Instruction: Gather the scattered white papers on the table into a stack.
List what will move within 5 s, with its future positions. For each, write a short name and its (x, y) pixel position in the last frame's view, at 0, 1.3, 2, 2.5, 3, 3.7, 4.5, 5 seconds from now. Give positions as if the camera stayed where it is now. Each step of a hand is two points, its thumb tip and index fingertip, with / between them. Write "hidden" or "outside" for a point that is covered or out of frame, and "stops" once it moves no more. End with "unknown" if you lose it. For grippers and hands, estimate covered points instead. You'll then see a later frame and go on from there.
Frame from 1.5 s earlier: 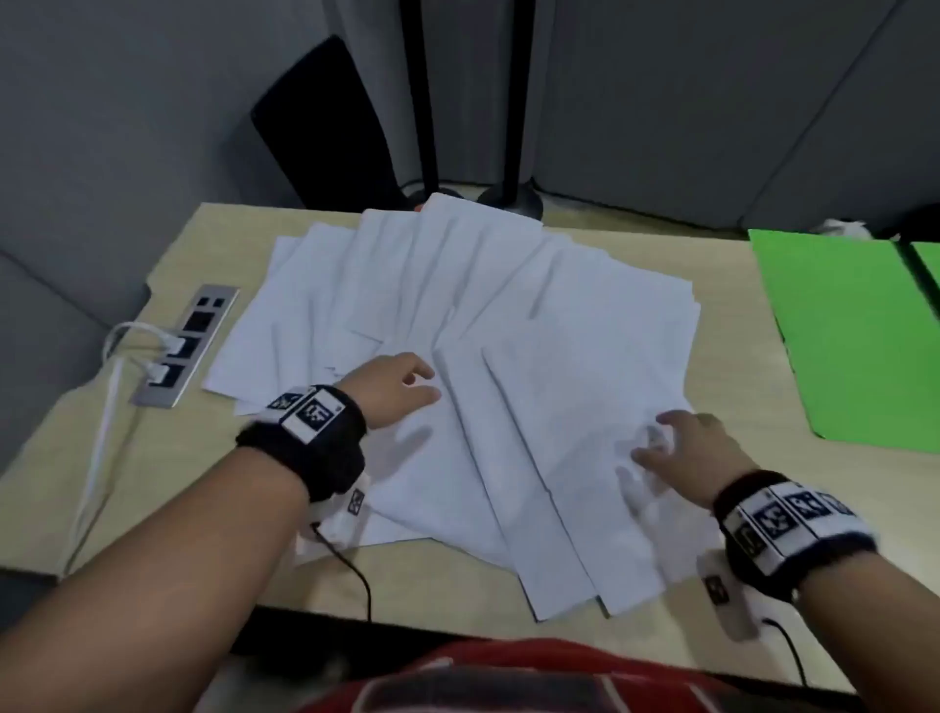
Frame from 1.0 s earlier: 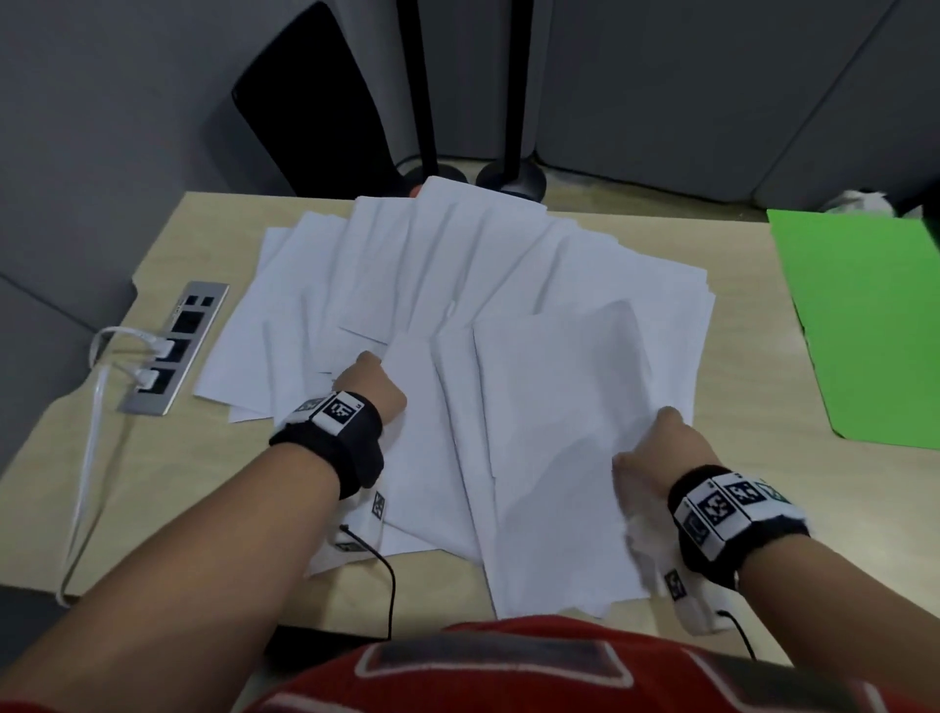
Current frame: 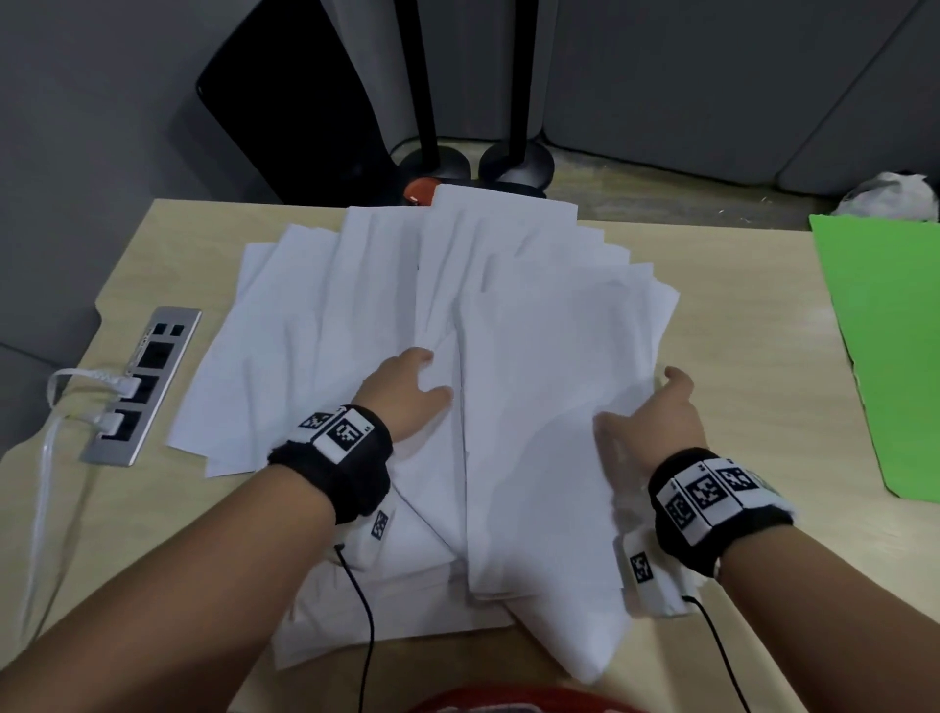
stack of white papers: (477, 404) (475, 406) (482, 409) (495, 420) (490, 422) (506, 425) (499, 416) (500, 460)
left hand: (449, 386)/(425, 349) (434, 355)/(381, 355) (378, 357)/(323, 332) (430, 373)/(399, 349) (348, 346)/(296, 350) (401, 345)/(413, 358) (425, 416)/(425, 378) (381, 404)/(369, 411)
right hand: (614, 413)/(671, 373) (622, 416)/(651, 371) (603, 435)/(636, 393) (608, 412)/(617, 374) (613, 409)/(614, 369) (605, 425)/(596, 406) (560, 417)/(585, 396) (611, 411)/(611, 416)

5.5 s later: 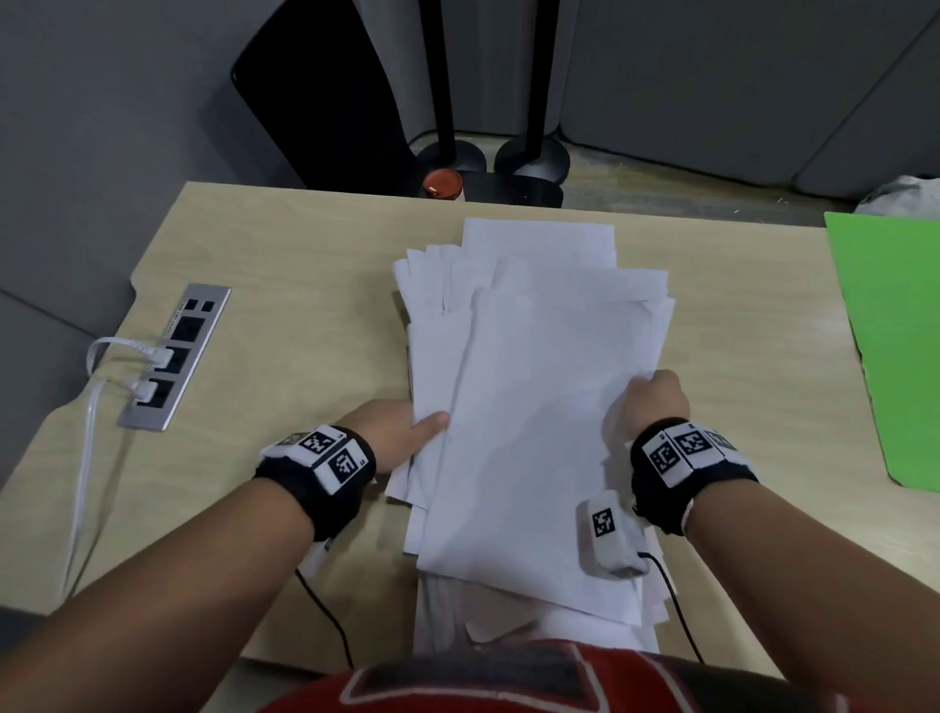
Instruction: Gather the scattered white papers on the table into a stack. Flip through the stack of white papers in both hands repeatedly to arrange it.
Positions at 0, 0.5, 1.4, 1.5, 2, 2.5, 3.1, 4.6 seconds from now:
stack of white papers: (529, 434) (520, 403) (569, 122) (576, 164) (548, 262) (540, 279) (523, 304) (509, 299)
left hand: (445, 412)/(423, 423) (454, 405)/(454, 369) (439, 240)/(392, 148) (448, 257)/(435, 196) (438, 260)/(405, 193) (260, 61)/(351, 53) (349, 270)/(342, 249) (314, 220)/(282, 199)
right hand: (647, 384)/(651, 390) (590, 400)/(615, 389) (656, 246)/(694, 207) (639, 272)/(679, 210) (661, 265)/(679, 215) (675, 226)/(740, 152) (653, 288)/(638, 242) (653, 286)/(644, 261)

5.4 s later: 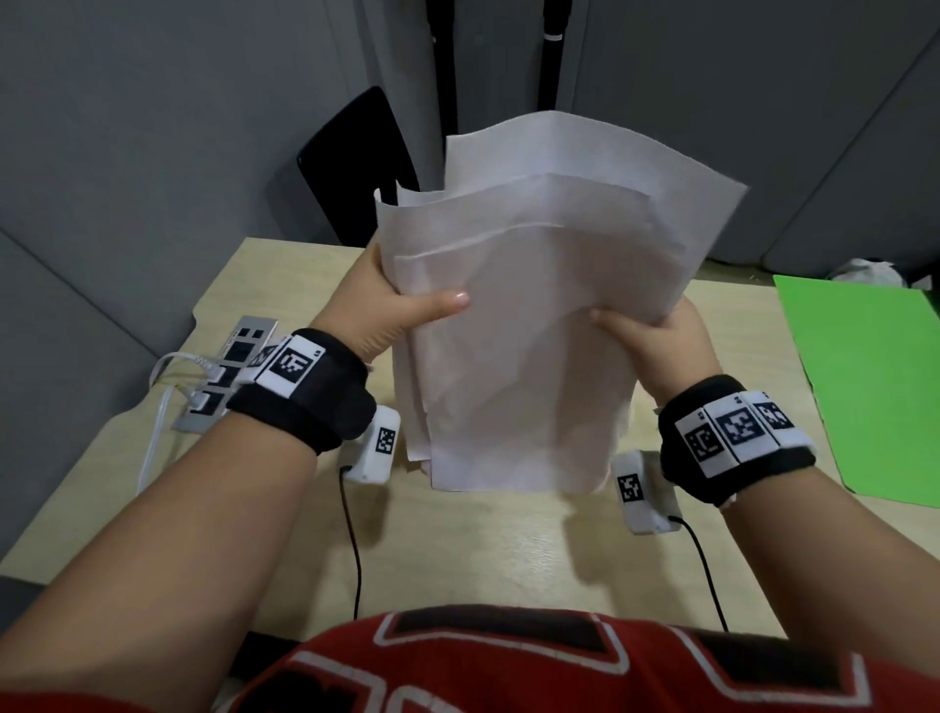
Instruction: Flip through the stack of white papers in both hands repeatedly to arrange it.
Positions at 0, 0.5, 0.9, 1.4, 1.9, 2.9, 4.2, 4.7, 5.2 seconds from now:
stack of white papers: (529, 316) (531, 305) (533, 310) (519, 328) (523, 317) (520, 302) (529, 305) (484, 351) (493, 331)
left hand: (472, 297)/(446, 245) (466, 278)/(443, 221) (451, 163)/(436, 116) (402, 186)/(385, 192) (474, 327)/(429, 229) (458, 300)/(441, 285) (447, 313)/(442, 307) (433, 307)/(448, 282) (367, 317)/(356, 291)
right hand: (594, 310)/(596, 292) (618, 260)/(632, 229) (651, 208)/(679, 155) (666, 212)/(701, 195) (585, 289)/(581, 275) (585, 299)/(584, 267) (591, 294)/(643, 256) (565, 328)/(552, 323) (612, 307)/(609, 313)

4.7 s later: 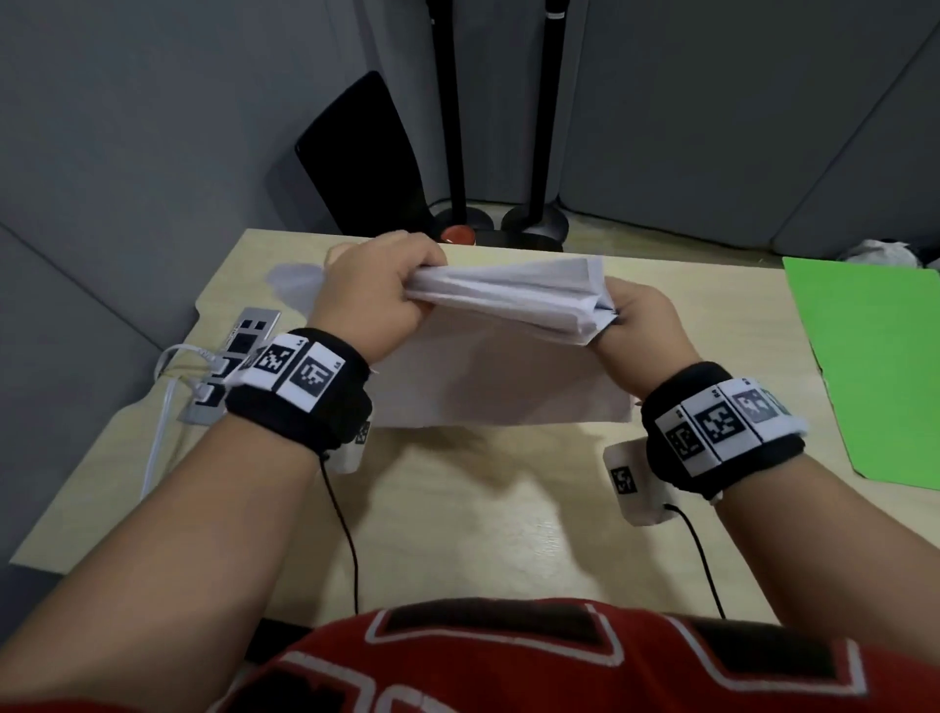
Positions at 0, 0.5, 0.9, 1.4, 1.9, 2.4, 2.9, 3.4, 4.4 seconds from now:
stack of white papers: (485, 338) (494, 319) (504, 290) (502, 316) (506, 309) (502, 314) (500, 329) (506, 311) (522, 307)
left hand: (433, 294)/(447, 268) (366, 306)/(355, 280) (389, 289)/(386, 252) (396, 336)/(389, 316) (395, 327)/(375, 294) (405, 327)/(379, 294) (396, 332)/(368, 297) (385, 275)/(406, 252) (469, 290)/(456, 268)
right hand: (567, 314)/(554, 309) (615, 292)/(613, 297) (627, 273)/(624, 241) (598, 317)/(594, 310) (595, 326)/(604, 312) (597, 332)/(619, 304) (608, 333)/(622, 299) (599, 308)/(681, 240) (583, 295)/(585, 265)

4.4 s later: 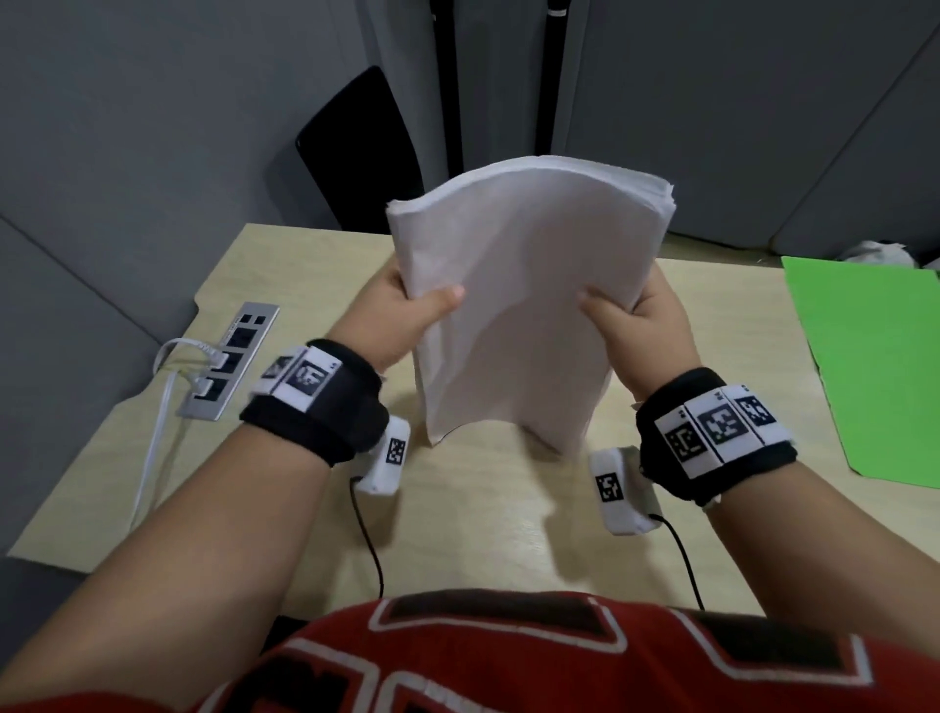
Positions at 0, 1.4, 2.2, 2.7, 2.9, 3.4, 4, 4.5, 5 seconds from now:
stack of white papers: (523, 301) (526, 299) (526, 298) (534, 305) (536, 303) (524, 298) (494, 341) (500, 307) (506, 330)
left hand: (471, 284)/(457, 262) (461, 329)/(462, 335) (481, 318)/(462, 291) (477, 237)/(452, 153) (483, 313)/(475, 302) (452, 321)/(448, 323) (441, 295)/(452, 276) (366, 287)/(364, 256) (415, 344)/(395, 306)
right hand: (583, 289)/(586, 259) (563, 365)/(559, 360) (564, 371)/(567, 338) (593, 236)/(632, 165) (594, 278)/(588, 270) (600, 256)/(643, 199) (560, 304)/(556, 302) (615, 291)/(616, 291) (601, 360)/(606, 345)

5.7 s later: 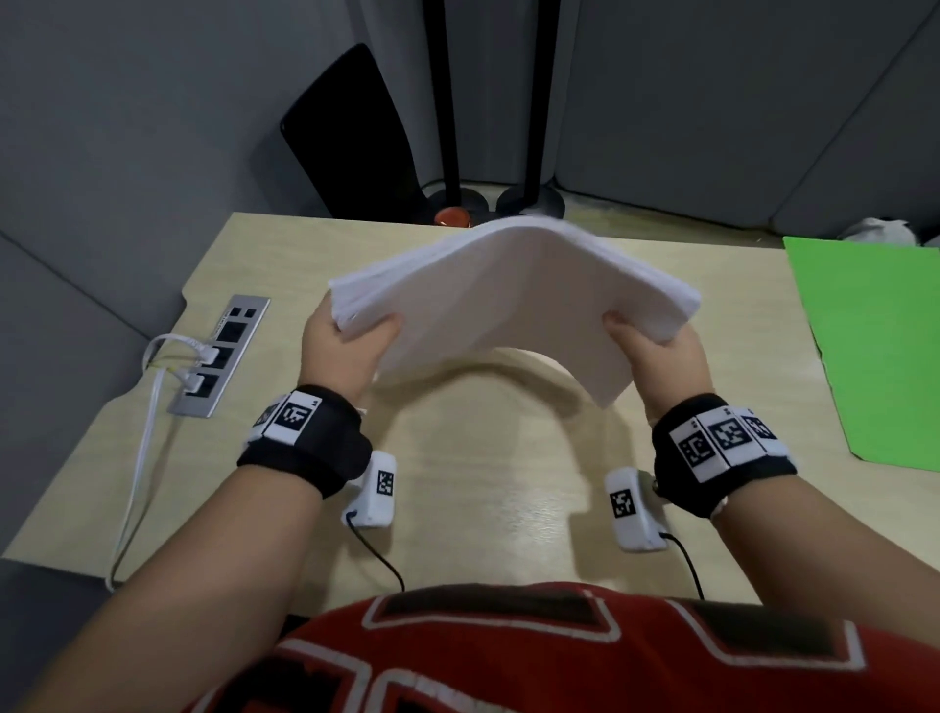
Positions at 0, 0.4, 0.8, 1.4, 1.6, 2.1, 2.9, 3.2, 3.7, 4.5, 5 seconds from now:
stack of white papers: (511, 294) (515, 296) (513, 318) (497, 325) (512, 312) (524, 295) (527, 281) (529, 305) (534, 293) (536, 307) (537, 303)
left hand: (396, 315)/(376, 284) (400, 317)/(382, 287) (386, 308)/(393, 286) (462, 250)/(487, 239) (417, 248)/(425, 230) (473, 286)/(458, 259) (472, 289)/(468, 297) (474, 306)/(463, 282) (463, 384)/(463, 378) (436, 196)/(462, 154) (499, 301)/(480, 221)
right hand: (606, 318)/(611, 303) (613, 309)/(609, 305) (624, 322)/(650, 297) (545, 280)/(511, 220) (594, 262)/(568, 191) (603, 247)/(583, 192) (588, 274)/(573, 271) (580, 297)/(584, 276) (570, 387)/(574, 388) (636, 207)/(631, 153) (594, 263)/(591, 233)

